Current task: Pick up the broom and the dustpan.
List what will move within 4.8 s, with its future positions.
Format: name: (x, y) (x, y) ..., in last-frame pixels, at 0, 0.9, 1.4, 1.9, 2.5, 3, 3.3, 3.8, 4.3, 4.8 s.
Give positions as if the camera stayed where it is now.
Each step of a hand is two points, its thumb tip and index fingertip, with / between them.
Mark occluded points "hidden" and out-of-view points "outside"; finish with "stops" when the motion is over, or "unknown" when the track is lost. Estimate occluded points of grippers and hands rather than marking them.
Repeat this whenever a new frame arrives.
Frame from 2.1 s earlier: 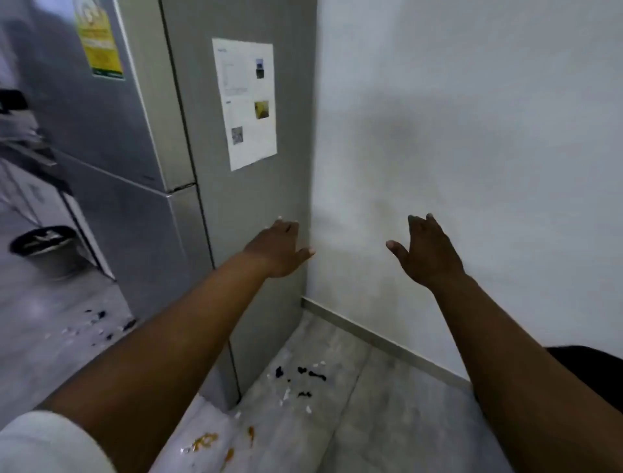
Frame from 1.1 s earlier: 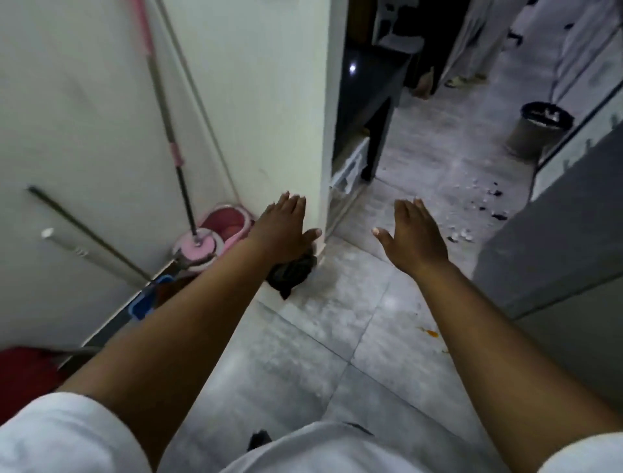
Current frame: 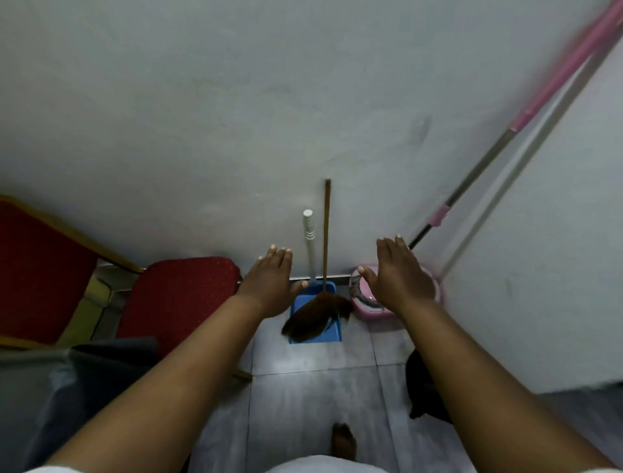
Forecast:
grass broom with wooden handle: (325, 268) (325, 268) (325, 268) (325, 268) (325, 268) (325, 253) (324, 251) (325, 264) (362, 305) (477, 434)
blue dustpan with long white handle: (315, 310) (315, 310) (315, 310) (315, 310) (315, 310) (314, 293) (313, 292) (310, 303) (310, 339) (352, 385)
left hand: (306, 278)/(288, 246) (307, 238)/(292, 214) (304, 240)/(290, 216) (303, 242)/(290, 217) (306, 233)/(296, 216) (316, 229)/(307, 222) (318, 226)/(310, 220) (313, 246)/(309, 244) (333, 280)/(331, 273) (401, 327)/(387, 340)
right hand: (363, 265)/(382, 239) (352, 225)/(367, 205) (345, 225)/(361, 204) (343, 226)/(359, 205) (330, 221)/(343, 206) (324, 217)/(333, 216) (319, 219)/(329, 217) (325, 234)/(325, 237) (378, 267)/(378, 270) (579, 447)/(547, 436)

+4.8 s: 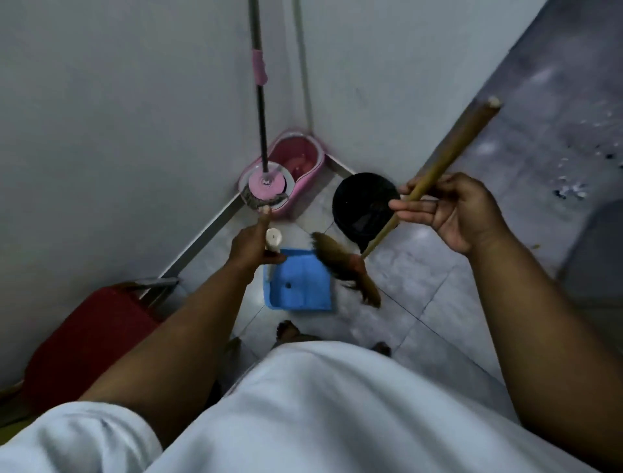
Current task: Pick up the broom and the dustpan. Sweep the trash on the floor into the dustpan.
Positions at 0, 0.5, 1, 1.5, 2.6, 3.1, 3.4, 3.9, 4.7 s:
grass broom with wooden handle: (384, 233) (516, 307) (593, 374) outside outside outside outside outside outside
blue dustpan with long white handle: (296, 280) (388, 301) (478, 316) (532, 355) outside outside (621, 428) (613, 430) (605, 429)
small bunch of black and white paper scraps: hidden (607, 379) (607, 379) (607, 379) (607, 379) (607, 379) (607, 379) outside outside
left hand: (276, 213)/(278, 233) (402, 287)/(394, 281) (501, 314)/(490, 316) (591, 350)/(578, 349) outside outside outside outside outside
right hand: (436, 183)/(415, 196) (590, 324)/(577, 309) outside outside outside outside outside outside outside

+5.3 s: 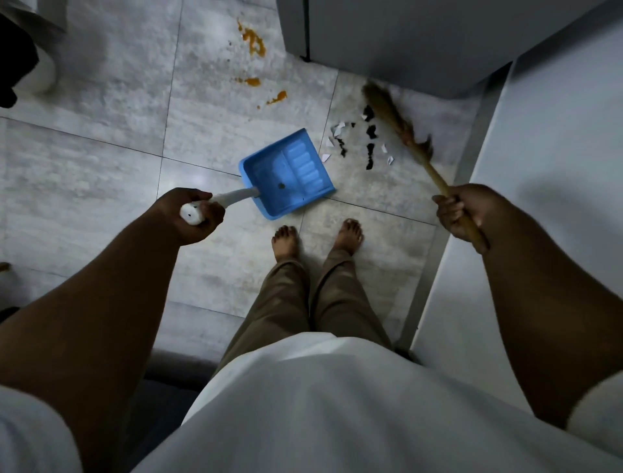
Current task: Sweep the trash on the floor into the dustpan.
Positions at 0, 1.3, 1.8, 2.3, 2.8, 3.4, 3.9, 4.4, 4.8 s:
grass broom with wooden handle: (428, 168) (368, 211) (361, 193) (307, 234) (251, 165) outside outside outside outside
blue dustpan with long white handle: (285, 176) hidden hidden (225, 196) (134, 197) outside outside outside outside
small bunch of black and white paper scraps: (356, 140) hidden hidden (221, 207) (136, 210) outside outside outside outside
right hand: (444, 194)/(438, 196) (400, 245)/(394, 252) (398, 234)/(392, 241) (385, 291)/(374, 306) (333, 210)/(316, 231) (135, 7)/(109, 13) outside outside outside

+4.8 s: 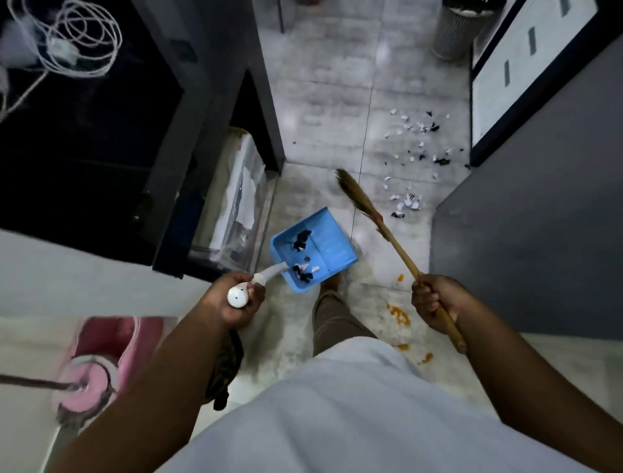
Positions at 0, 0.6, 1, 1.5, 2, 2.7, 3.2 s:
grass broom with wooden handle: (395, 244) (390, 114) (425, 64) (473, 74) (503, 91) (458, 65) (411, 137)
blue dustpan with long white handle: (311, 251) (328, 126) (359, 57) (422, 39) (468, 27) (451, 8) (451, 60)
small bunch of black and white paper scraps: (303, 257) (319, 129) (350, 58) (415, 37) (463, 25) (447, 4) (448, 55)
left hand: (254, 281)/(264, 284) (280, 144)/(288, 149) (311, 67)/(314, 71) (382, 27)/(382, 35) outside/(416, 23) outside/(419, 2) (444, 1)/(429, 31)
right hand: (415, 278)/(421, 285) (406, 148)/(408, 143) (423, 104)/(425, 96) (460, 102)/(463, 92) (484, 105)/(491, 97) (426, 74)/(428, 62) (379, 135)/(383, 124)

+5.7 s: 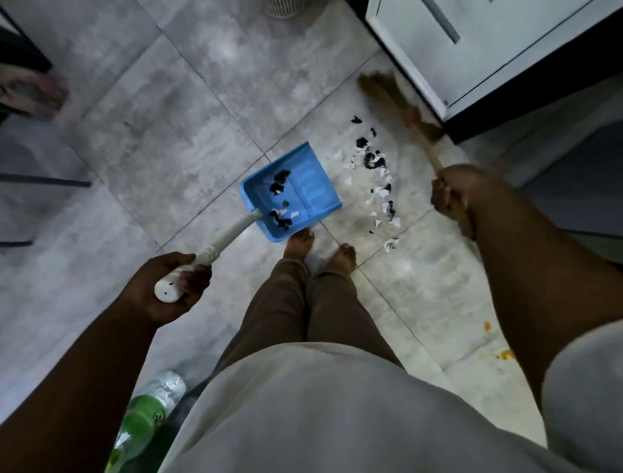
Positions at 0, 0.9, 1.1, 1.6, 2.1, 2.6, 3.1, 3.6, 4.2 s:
grass broom with wooden handle: (428, 149) (394, 277) (355, 280) (367, 326) (316, 277) (340, 255) (319, 255) (296, 260) (294, 298)
large bunch of black and white paper scraps: (375, 176) (352, 197) (341, 201) (334, 215) (307, 197) (305, 186) (305, 186) (295, 191) (249, 197)
right hand: (435, 187)/(439, 187) (385, 310)/(389, 315) (347, 318)/(346, 326) (345, 363)/(347, 374) (300, 333)/(294, 347) (329, 291)/(326, 294) (307, 292)/(301, 295) (284, 301)/(276, 306) (275, 342)/(270, 351)

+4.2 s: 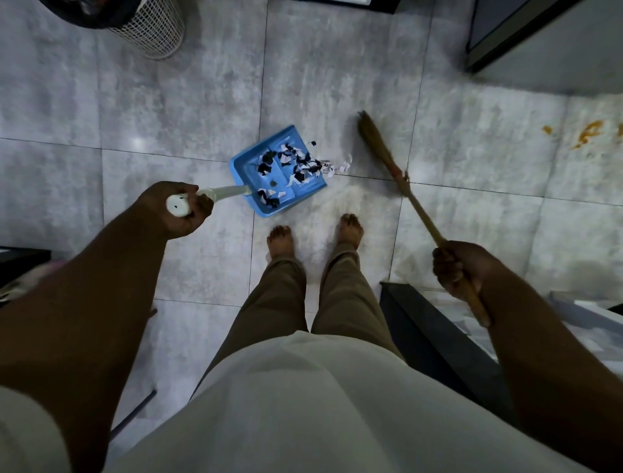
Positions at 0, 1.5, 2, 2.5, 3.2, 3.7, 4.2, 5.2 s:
grass broom with wooden handle: (418, 206) (332, 197) (342, 202) (334, 250) (337, 300) (335, 343) (270, 352) (280, 301)
blue dustpan with long white handle: hidden hidden (220, 202) (218, 211) hidden hidden (230, 257) hidden
large bunch of black and white paper scraps: (307, 167) hidden (239, 204) (230, 220) hidden hidden (231, 245) hidden
right hand: (434, 252)/(442, 256) (362, 234)/(364, 236) (394, 260)/(399, 272) (395, 323)/(399, 341) (347, 343)/(347, 359) (338, 410)/(336, 427) (277, 429)/(271, 450) (300, 358)/(294, 375)

